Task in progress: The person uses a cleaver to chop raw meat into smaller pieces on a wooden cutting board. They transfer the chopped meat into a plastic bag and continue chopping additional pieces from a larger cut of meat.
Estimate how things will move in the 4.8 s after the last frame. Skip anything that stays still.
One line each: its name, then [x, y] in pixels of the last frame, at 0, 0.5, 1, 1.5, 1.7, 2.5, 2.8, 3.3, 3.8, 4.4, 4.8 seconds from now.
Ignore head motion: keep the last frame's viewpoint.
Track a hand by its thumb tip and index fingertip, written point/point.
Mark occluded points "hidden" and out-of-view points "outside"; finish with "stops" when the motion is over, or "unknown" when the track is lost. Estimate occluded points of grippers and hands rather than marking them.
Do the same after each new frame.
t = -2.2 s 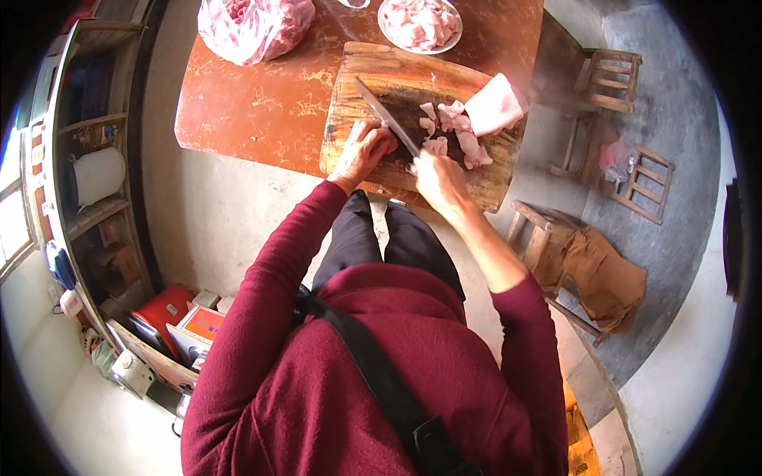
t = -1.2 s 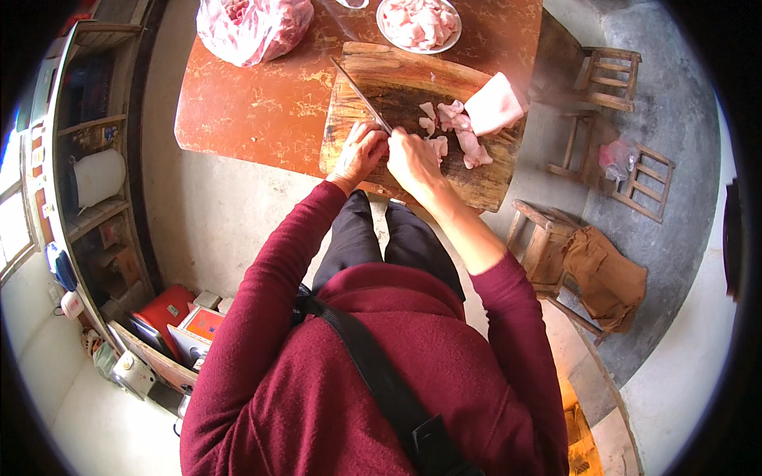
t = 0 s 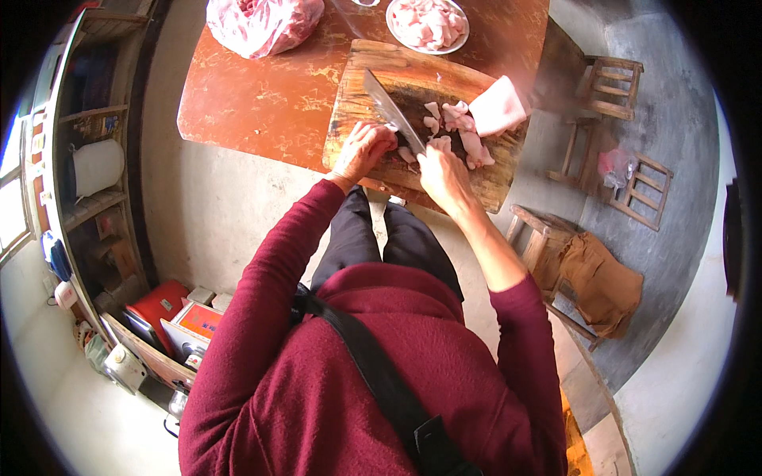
steel cleaver: [396, 115] [405, 146] [372, 101] [401, 152] [397, 138] [403, 143] [396, 159] [384, 107] [380, 144] [433, 135] [427, 139]
small chunk of fatty pork: [391, 133] [389, 143] [389, 135] [388, 145] [387, 144] [378, 147] [378, 152] [377, 145] [375, 154] [382, 139] [400, 139]
left hand: [388, 143]/[389, 134] [391, 148]/[389, 138] [385, 149]/[387, 141] [389, 148]/[386, 141] [390, 150]/[386, 142] [377, 146]/[378, 135] [380, 153]/[379, 145] [376, 154]/[381, 147] [375, 156]/[375, 148] [385, 139]/[384, 133] [394, 137]/[398, 127]
right hand: [422, 157]/[426, 160] [437, 193]/[436, 194] [404, 150]/[405, 150] [435, 199]/[434, 196] [428, 187]/[427, 186] [435, 191]/[435, 190] [423, 199]/[424, 199] [418, 159]/[418, 151] [413, 189]/[414, 188] [452, 181]/[460, 186] [449, 189]/[455, 194]

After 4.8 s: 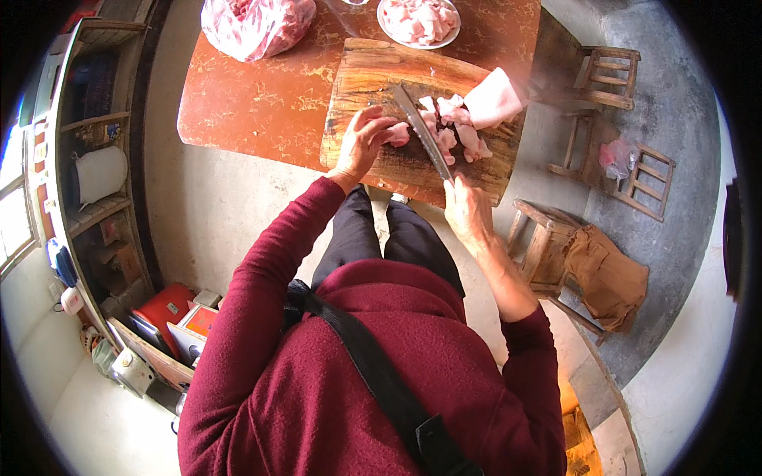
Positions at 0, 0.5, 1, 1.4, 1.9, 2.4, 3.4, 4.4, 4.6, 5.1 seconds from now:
steel cleaver: [423, 133] [402, 126] [425, 133] [408, 139] [418, 134] [395, 124] [374, 110] [406, 117] [453, 124] [494, 174]
left hand: [390, 133]/[394, 123] [396, 142]/[398, 135] [395, 138]/[398, 132] [392, 140]/[395, 134] [387, 140]/[395, 136] [385, 141]/[391, 139] [380, 142]/[390, 140] [381, 137]/[387, 132] [410, 132]/[414, 126] [462, 124]/[463, 112]
right hand: [447, 183]/[453, 188] [426, 173]/[428, 172] [450, 183]/[452, 182] [438, 185]/[436, 184] [442, 177]/[446, 180] [424, 168]/[424, 169] [408, 156]/[409, 157] [427, 161]/[431, 165] [465, 175]/[470, 181] [479, 218]/[480, 226]

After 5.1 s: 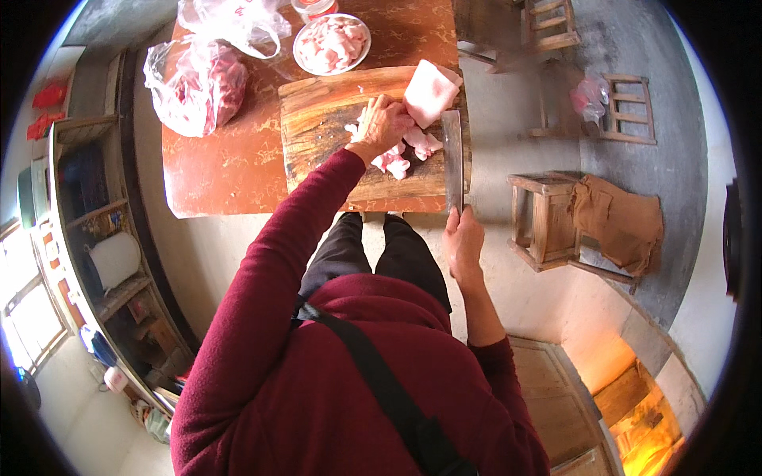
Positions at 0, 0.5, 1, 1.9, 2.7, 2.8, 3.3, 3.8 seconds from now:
steel cleaver: [454, 163] [416, 178] [426, 187] [380, 169] [342, 70] [347, 71] [365, 79] [386, 92]
pile of chopped fatty pork: [399, 146] [394, 156] [388, 150] [366, 137] [326, 31] [334, 32] hidden hidden
left hand: [409, 126]/[407, 115] [395, 162]/[401, 148] [373, 155]/[383, 108] [374, 158]/[368, 114] [351, 39]/[343, 21] [351, 38]/[345, 23] [354, 36]/[346, 22] [355, 47]/[346, 25]
right hand: [452, 210]/[457, 218] [418, 223]/[423, 230] [416, 221]/[414, 227] [378, 203]/[376, 206] [335, 100]/[338, 109] [341, 103]/[344, 113] [359, 114]/[361, 125] [378, 129]/[381, 141]

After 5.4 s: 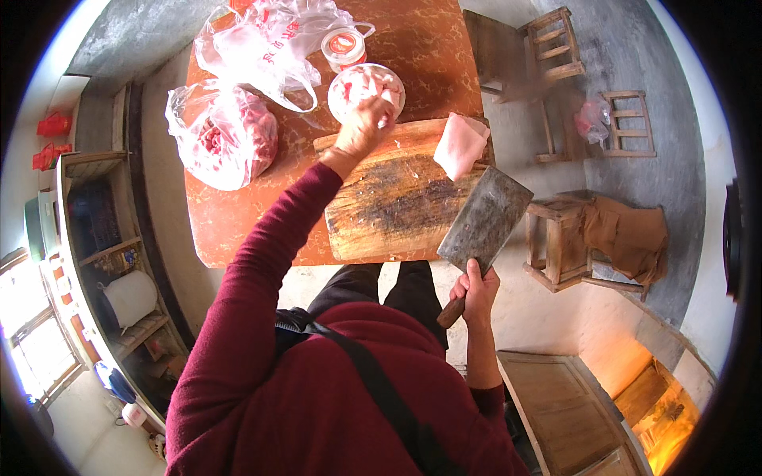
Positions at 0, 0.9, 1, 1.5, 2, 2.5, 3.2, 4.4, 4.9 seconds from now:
steel cleaver: [485, 221] [481, 227] [479, 228] [485, 227] [466, 196] [439, 198] [444, 213] [422, 211] [427, 205]
white bowl of pork pieces: [367, 94] [367, 95] [366, 96] [404, 70] stops
small handful of red meat: hidden hidden hidden hidden hidden hidden hidden [246, 132] [185, 131]
left hand: [391, 121]/[390, 116] [343, 112]/[334, 101] [344, 112]/[336, 101] [384, 92]/[370, 77] [224, 112]/[211, 99] [257, 191]/[227, 170] [274, 145]/[275, 125] [259, 138]/[252, 125] [192, 135]/[193, 127]
right hand: [473, 259]/[471, 270] [469, 264]/[468, 272] [469, 264]/[467, 272] [473, 263]/[471, 270] [463, 243]/[459, 248] [449, 241]/[453, 248] [456, 254]/[460, 262] [434, 251]/[439, 258] [441, 247]/[444, 255]

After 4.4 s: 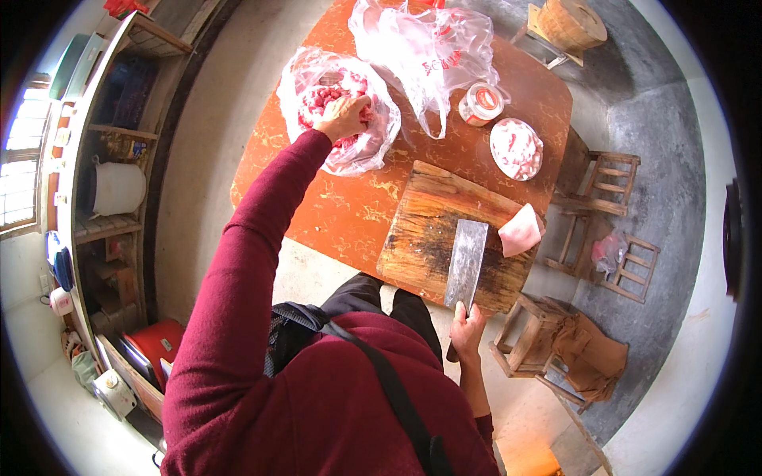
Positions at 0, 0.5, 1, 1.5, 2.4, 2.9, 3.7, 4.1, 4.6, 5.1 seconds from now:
steel cleaver: [466, 265] [469, 262] [478, 271] [471, 270] [433, 213] [434, 214] [440, 227] [418, 178] [447, 252] [446, 254]
small handful of red meat: [355, 111] [318, 72] [453, 194] [438, 219] [417, 198] [416, 194] [418, 204] [419, 204] [421, 217] [493, 469]
left hand: [364, 123]/[364, 108] [325, 82]/[327, 75] [456, 202]/[464, 191] [438, 226]/[433, 231] [421, 211]/[412, 212] [422, 205]/[410, 206] [421, 218]/[416, 223] [424, 219]/[419, 224] [428, 228]/[422, 228] [499, 442]/[500, 433]
right hand: [461, 302]/[460, 310] [464, 301]/[462, 309] [469, 306]/[467, 314] [470, 309]/[469, 316] [449, 258]/[451, 257] [447, 257]/[449, 257] [451, 271]/[456, 272] [433, 227]/[436, 228] [457, 290]/[462, 292] [455, 291]/[459, 295]

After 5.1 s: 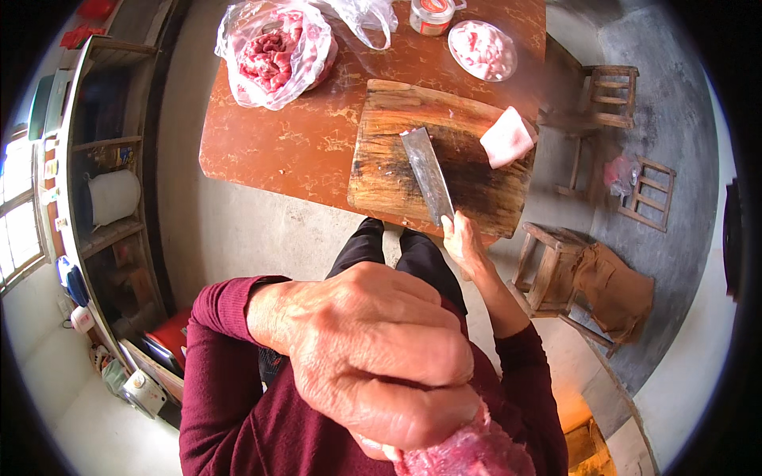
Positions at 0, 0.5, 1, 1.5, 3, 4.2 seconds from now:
steel cleaver: [427, 177] [462, 194] [484, 208] [477, 201] [470, 196] [469, 171]
small handful of red meat: [464, 452] [407, 139] [446, 143] [456, 141] stops
large handful of red meat: hidden hidden hidden [273, 43] [255, 26] [411, 155]
left hand: [450, 414]/[449, 399] [401, 149]/[393, 138] [448, 159]/[449, 130] [281, 45]/[273, 35] [255, 28]/[248, 14] [405, 135]/[399, 116]
right hand: [444, 217]/[450, 222] [469, 239]/[472, 243] [480, 252]/[481, 256] [475, 243]/[478, 249] [466, 238]/[470, 247] [479, 216]/[484, 219]

